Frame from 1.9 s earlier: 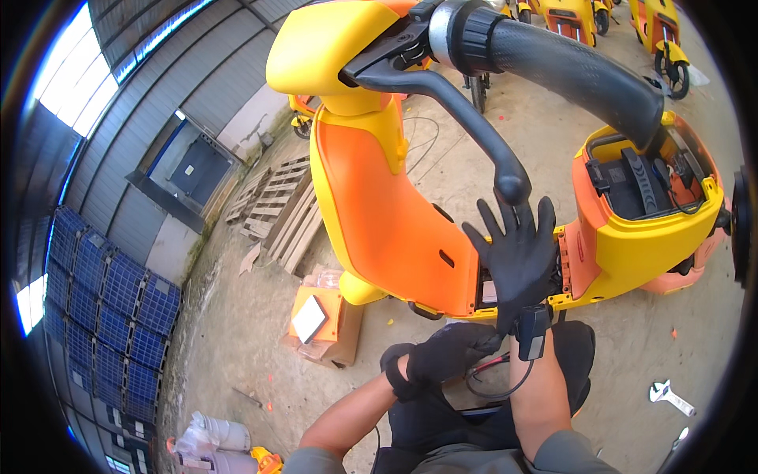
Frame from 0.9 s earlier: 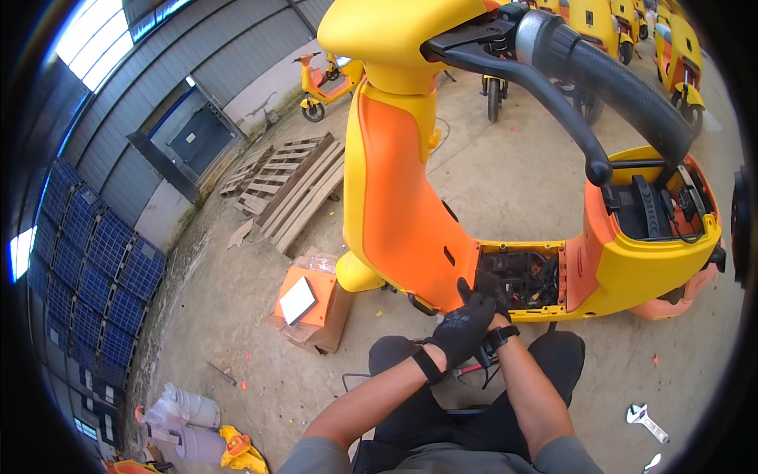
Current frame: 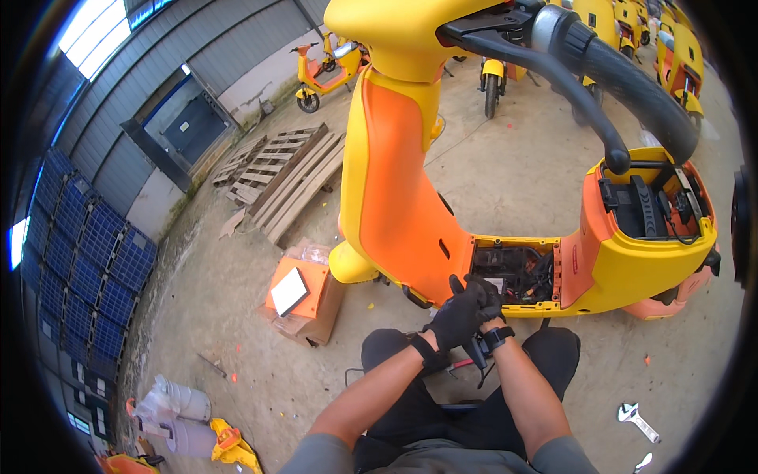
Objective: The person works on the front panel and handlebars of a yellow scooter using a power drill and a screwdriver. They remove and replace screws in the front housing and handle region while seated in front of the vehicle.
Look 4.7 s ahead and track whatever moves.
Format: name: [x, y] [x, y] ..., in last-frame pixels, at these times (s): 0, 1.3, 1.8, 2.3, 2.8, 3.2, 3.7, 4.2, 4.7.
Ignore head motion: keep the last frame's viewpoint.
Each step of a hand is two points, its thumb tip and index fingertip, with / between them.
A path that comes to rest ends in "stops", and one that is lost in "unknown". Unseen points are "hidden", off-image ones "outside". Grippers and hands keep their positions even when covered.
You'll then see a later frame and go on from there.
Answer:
red cordless drill: hidden hidden hidden [420, 352] [420, 352] [416, 350] [404, 335] [410, 335] [435, 330]
left hand: [491, 309]/[480, 298] [498, 323]/[497, 314] [498, 330]/[499, 315] [354, 233]/[334, 217] [375, 259]/[345, 227] [338, 304]/[319, 283] [350, 317]/[335, 306] [388, 318]/[406, 302] [403, 310]/[415, 295]
right hand: [455, 288]/[460, 286] [451, 276]/[482, 242] [467, 265]/[493, 238] [513, 214]/[510, 211] [455, 324]/[462, 322] [431, 362]/[437, 348] [437, 337]/[434, 324] [472, 316]/[467, 287] [513, 285]/[487, 265]

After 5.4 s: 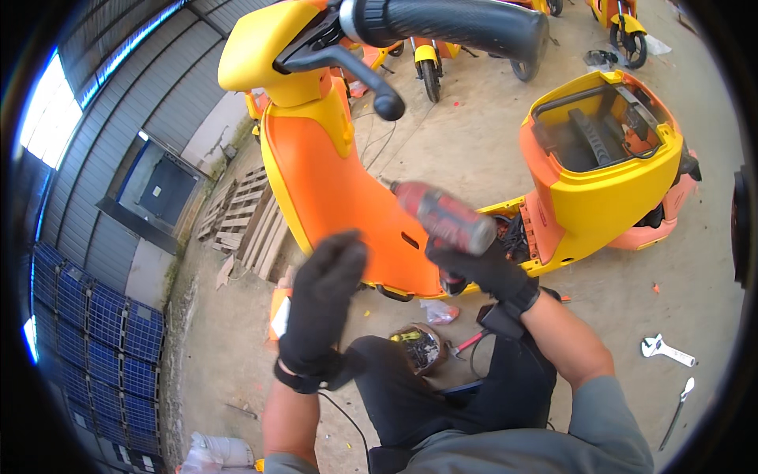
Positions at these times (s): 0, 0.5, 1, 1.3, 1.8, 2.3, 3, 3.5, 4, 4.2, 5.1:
red cordless drill: [444, 222] [447, 153] [414, 167] [404, 165] [395, 164] [393, 164] [378, 170] [375, 176] [380, 141] [384, 135] [394, 161]
left hand: [348, 253]/[351, 235] [308, 145]/[270, 114] [286, 139]/[260, 115] [277, 144]/[246, 121] [284, 140]/[251, 121] [284, 139]/[252, 120] [283, 141]/[254, 119] [286, 138]/[255, 118] [282, 140]/[251, 118] [279, 140]/[250, 118] [292, 136]/[253, 119]
right hand: [430, 257]/[427, 233] [425, 169]/[412, 163] [412, 186]/[394, 183] [411, 181]/[395, 180] [412, 180]/[395, 172] [410, 182]/[396, 173] [399, 193]/[391, 178] [398, 200]/[391, 176] [409, 171]/[395, 153] [411, 166]/[395, 153] [420, 168]/[405, 141]

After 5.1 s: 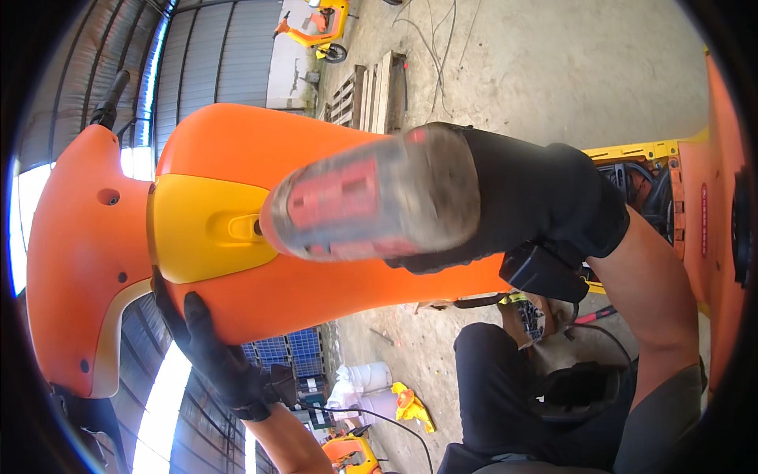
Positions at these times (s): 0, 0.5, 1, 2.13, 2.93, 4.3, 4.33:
red cordless drill: [370, 199] [374, 214] [384, 186] [379, 191] [377, 192] [372, 189] [372, 188]
right hand: [396, 269]/[330, 214] [411, 268]/[339, 208] [415, 265]/[376, 212] [397, 272]/[372, 233] [392, 276]/[372, 243] [393, 284]/[375, 251] [393, 283]/[374, 249]

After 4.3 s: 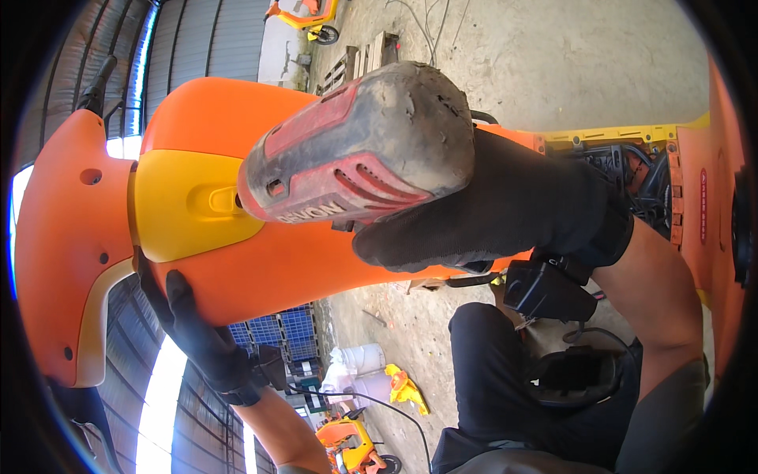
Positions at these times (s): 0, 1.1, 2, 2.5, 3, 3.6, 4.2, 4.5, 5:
red cordless drill: [358, 150] [346, 189] [299, 218] [305, 204] [322, 184] [289, 196] [266, 259] [354, 271] [457, 198]
small yellow plastic hook: [224, 200] [224, 200] [224, 200] [224, 200] [224, 200] [224, 200] [245, 214] [256, 213] [445, 286]
left hand: [168, 279]/[150, 247] [172, 275]/[146, 244] [178, 270]/[151, 246] [178, 271]/[151, 247] [181, 270]/[156, 246] [253, 229]/[293, 178] [239, 223]/[254, 170] [276, 229]/[278, 194] [438, 276]/[460, 271]
right hand: [380, 252]/[360, 217] [371, 284]/[371, 257] [357, 261]/[327, 177] [373, 273]/[346, 190] [382, 264]/[366, 183] [385, 255]/[375, 190] [406, 276]/[367, 180] [449, 283]/[418, 229] [478, 159]/[490, 134]

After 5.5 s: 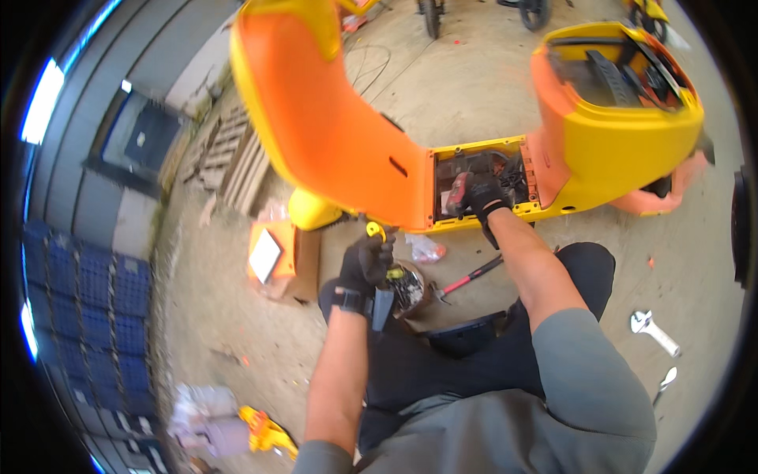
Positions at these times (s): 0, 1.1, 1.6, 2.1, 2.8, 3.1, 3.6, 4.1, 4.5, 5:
red cordless drill: [459, 194] [451, 267] [464, 260] [465, 272] stops
yellow-handled screwdriver: [394, 274] [394, 274] [394, 274] [343, 252] [258, 170] [160, 140] [151, 63] [177, 51] [197, 43] [222, 36]
small yellow plastic hook: [375, 231] hidden [397, 286] [397, 286] hidden hidden hidden hidden hidden hidden
yellow stem cover panel: [317, 24] [317, 24] [317, 24] [317, 24] [317, 24] [317, 24] [317, 24] [317, 24] [317, 24] outside
left hand: [379, 236]/[389, 228] [414, 300]/[412, 300] [388, 285]/[377, 275] [324, 245]/[336, 250] [276, 202]/[250, 156] [190, 164]/[173, 133] [149, 78]/[155, 58] [154, 53]/[163, 43] [167, 50]/[174, 43] [175, 43]/[182, 36]
right hand: [466, 192]/[470, 187] [480, 274]/[456, 251] [476, 278]/[475, 254] [462, 278]/[464, 262] [268, 165]/[272, 143] [192, 121]/[197, 122] [362, 20]/[356, 21] [368, 17]/[367, 20] [338, 11]/outside [328, 4]/outside

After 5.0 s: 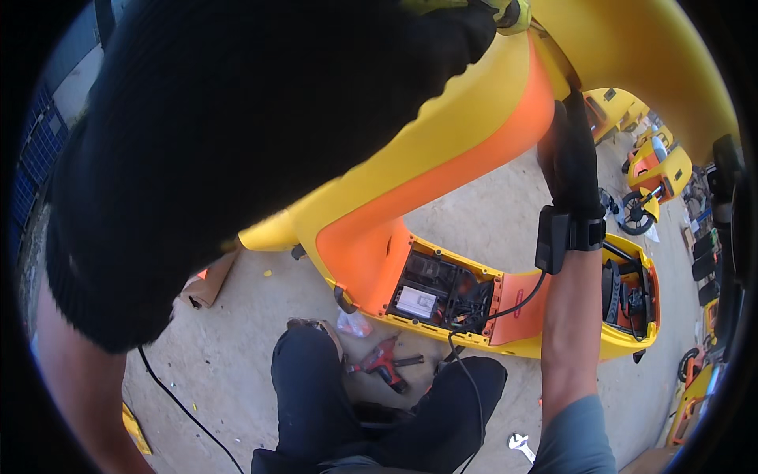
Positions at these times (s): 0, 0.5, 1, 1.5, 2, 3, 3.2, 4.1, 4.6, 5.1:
yellow-handled screwdriver: [503, 14] outside outside [568, 25] [565, 71] [503, 63] [352, 134] outside outside outside
yellow stem cover panel: [554, 71] [554, 66] [553, 67] [555, 84] [563, 100] [507, 73] [495, 68] [550, 85] [560, 96] [552, 96]
left hand: outside outside outside [525, 11]/outside [521, 104]/[526, 37] [328, 145]/[372, 21] [225, 214]/[244, 84] [538, 136]/[494, 55] [540, 127]/[502, 38] [523, 131]/[476, 36]
right hand: [540, 99]/[544, 64] [542, 97]/[545, 63] [535, 101]/[541, 68] [524, 110]/[540, 67] [517, 121]/[540, 69] [475, 99]/[481, 73] [491, 89]/[506, 56] [515, 102]/[553, 63] [543, 117]/[569, 65] [507, 107]/[511, 73]

